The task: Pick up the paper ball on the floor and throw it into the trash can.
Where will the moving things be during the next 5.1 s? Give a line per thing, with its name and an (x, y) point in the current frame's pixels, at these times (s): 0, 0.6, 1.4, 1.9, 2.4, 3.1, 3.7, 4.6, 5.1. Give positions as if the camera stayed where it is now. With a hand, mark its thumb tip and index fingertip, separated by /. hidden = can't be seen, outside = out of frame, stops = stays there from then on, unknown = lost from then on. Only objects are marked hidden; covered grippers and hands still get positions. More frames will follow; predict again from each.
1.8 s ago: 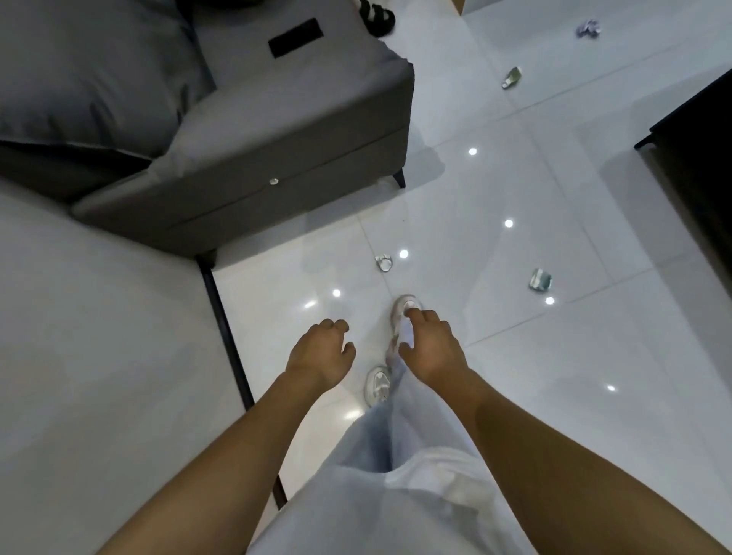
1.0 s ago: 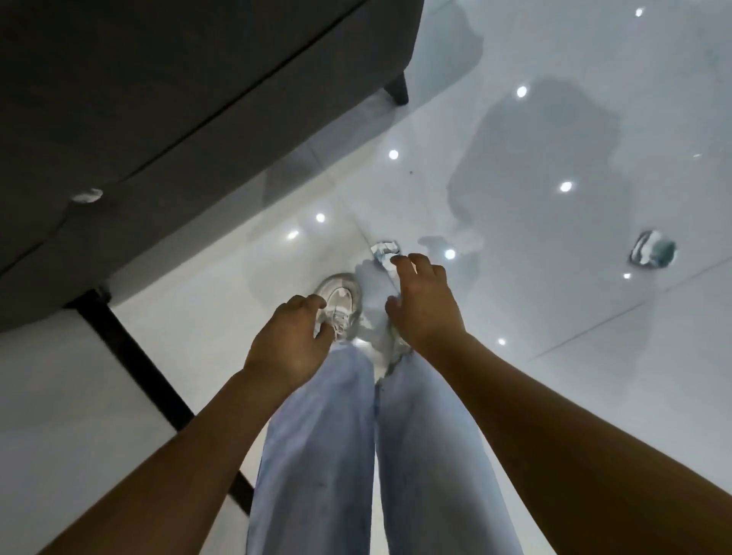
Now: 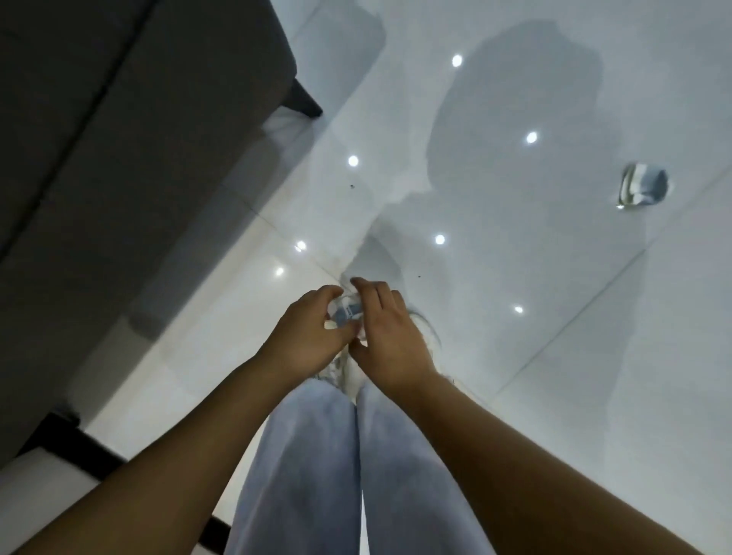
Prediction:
crumpled white and blue paper cup: (345, 308) (507, 282) outside (601, 113) outside hidden hidden hidden outside
crumpled white and teal paper cup: (643, 185) (643, 185) (643, 185) (647, 174) outside hidden hidden hidden outside
left hand: (360, 318)/(349, 288) (528, 318)/(514, 248) outside (604, 124)/(601, 107) outside unknown
right hand: (351, 335)/(351, 275) (556, 365)/(636, 230) outside (626, 191)/(646, 158) outside unknown

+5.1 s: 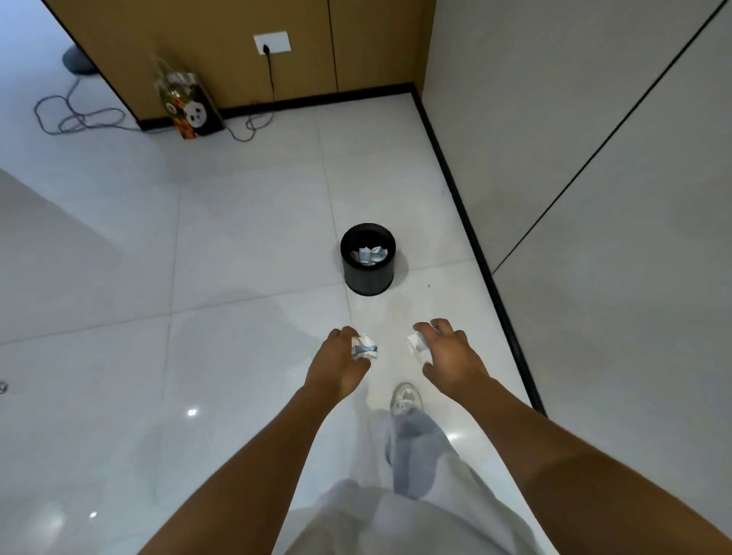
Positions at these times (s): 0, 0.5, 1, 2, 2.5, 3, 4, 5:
crumpled white and blue paper cup: (364, 348) (353, 232) (346, 199) hidden hidden hidden hidden hidden
crumpled white and teal paper cup: (420, 342) (401, 210) (377, 187) hidden hidden hidden hidden hidden
left hand: (367, 354)/(358, 339) (355, 235)/(352, 234) (348, 199)/(343, 197) (368, 229)/(358, 228) (359, 207)/(349, 212) (355, 295)/(346, 310) outside unknown
right hand: (434, 362)/(417, 325) (411, 228)/(398, 206) (383, 199)/(373, 183) (389, 214)/(380, 206) (366, 194)/(349, 192) (354, 272)/(329, 280) outside unknown

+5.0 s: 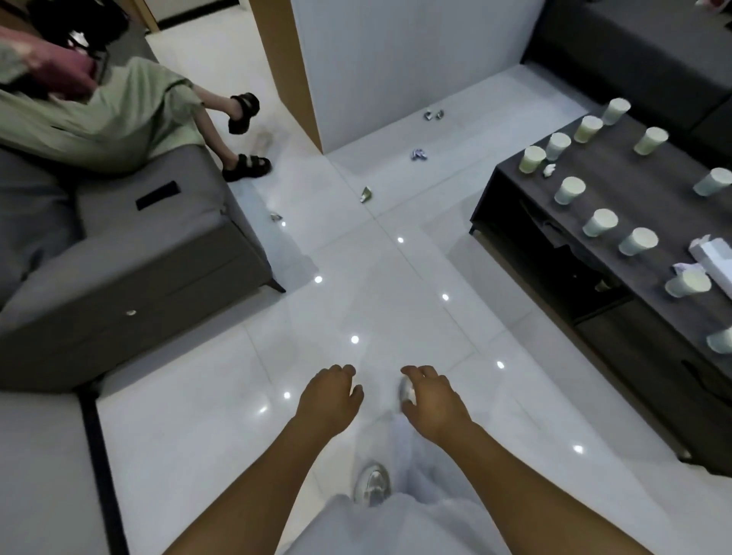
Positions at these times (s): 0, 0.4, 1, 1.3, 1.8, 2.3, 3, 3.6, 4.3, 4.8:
flattened white and blue paper cup: (276, 217) (276, 217) (276, 217) (276, 217) (276, 217) (274, 217) (298, 177) (322, 143) (340, 142) (342, 185)
left hand: (359, 378)/(353, 366) (352, 243)/(345, 242) (285, 172)/(281, 178) (276, 168)/(273, 174) (279, 199)/(276, 204) (277, 227)/(275, 231) (292, 179)/(287, 179) (319, 141)/(320, 139) (338, 140)/(335, 138) (341, 183)/(340, 183)
right hand: (407, 397)/(403, 366) (402, 243)/(395, 226) (321, 159)/(318, 153) (306, 152)/(301, 148) (297, 191)/(293, 185) (275, 219)/(272, 211) (299, 174)/(294, 174) (323, 137)/(323, 132) (362, 146)/(364, 144) (362, 197)/(362, 187)

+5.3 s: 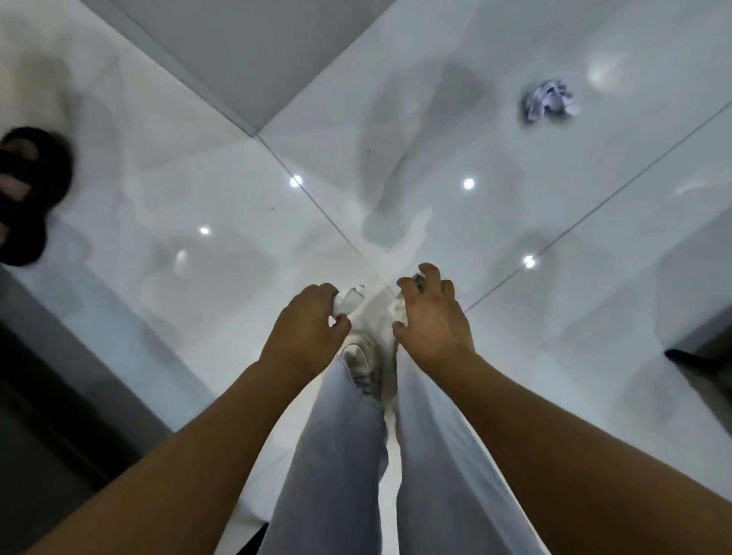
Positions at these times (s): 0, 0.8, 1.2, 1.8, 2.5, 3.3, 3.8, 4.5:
flattened white and blue paper cup: (348, 300) hidden hidden hidden hidden hidden outside outside
crumpled green and white paper cup: (408, 294) hidden hidden hidden hidden outside outside outside

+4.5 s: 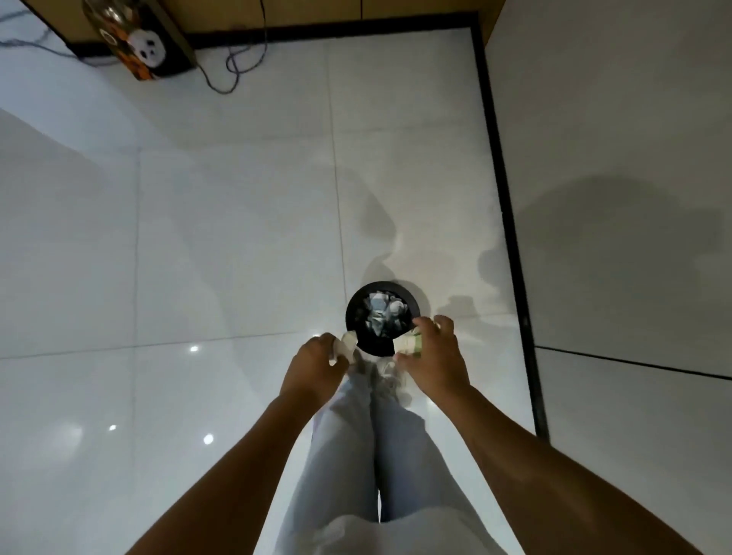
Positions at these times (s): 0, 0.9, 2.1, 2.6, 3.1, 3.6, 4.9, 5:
flattened white and blue paper cup: (344, 347) (372, 301) hidden hidden hidden hidden hidden hidden
crumpled green and white paper cup: (408, 342) (377, 289) hidden hidden hidden hidden hidden hidden
left hand: (342, 355)/(339, 355) (382, 323)/(369, 308) outside outside outside outside unknown
right hand: (396, 353)/(413, 318) (398, 325)/(415, 304) outside outside outside outside outside outside

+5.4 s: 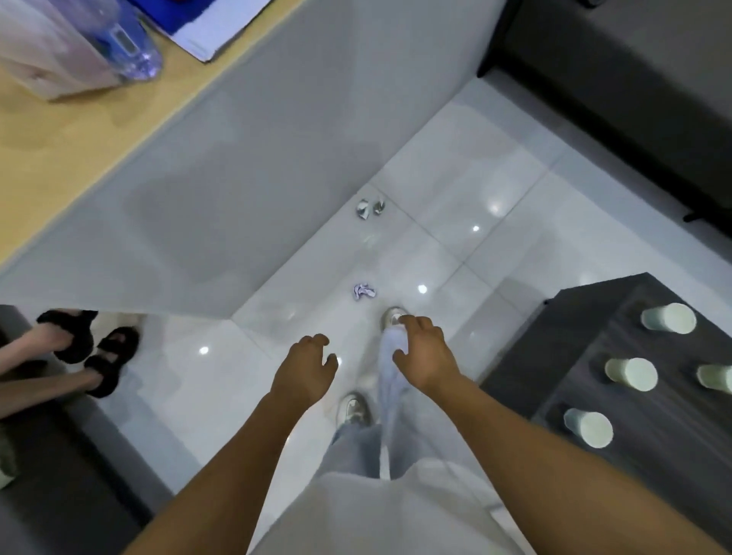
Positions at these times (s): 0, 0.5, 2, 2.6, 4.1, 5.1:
crumpled purple paper ball: (364, 292) (364, 292) (359, 238) (363, 210) (358, 220) (332, 313)
crumpled white and gray-blue paper cup: (364, 209) (364, 209) (364, 209) (364, 209) (379, 198) (336, 266)
left hand: (332, 350)/(325, 337) (350, 281)/(346, 277) (353, 231)/(354, 228) (356, 201)/(355, 200) (353, 210)/(352, 209) (322, 321)/(313, 320)
right hand: (399, 347)/(402, 316) (388, 274)/(388, 257) (364, 233)/(362, 220) (387, 188)/(383, 178) (379, 203)/(376, 194) (345, 276)/(319, 272)

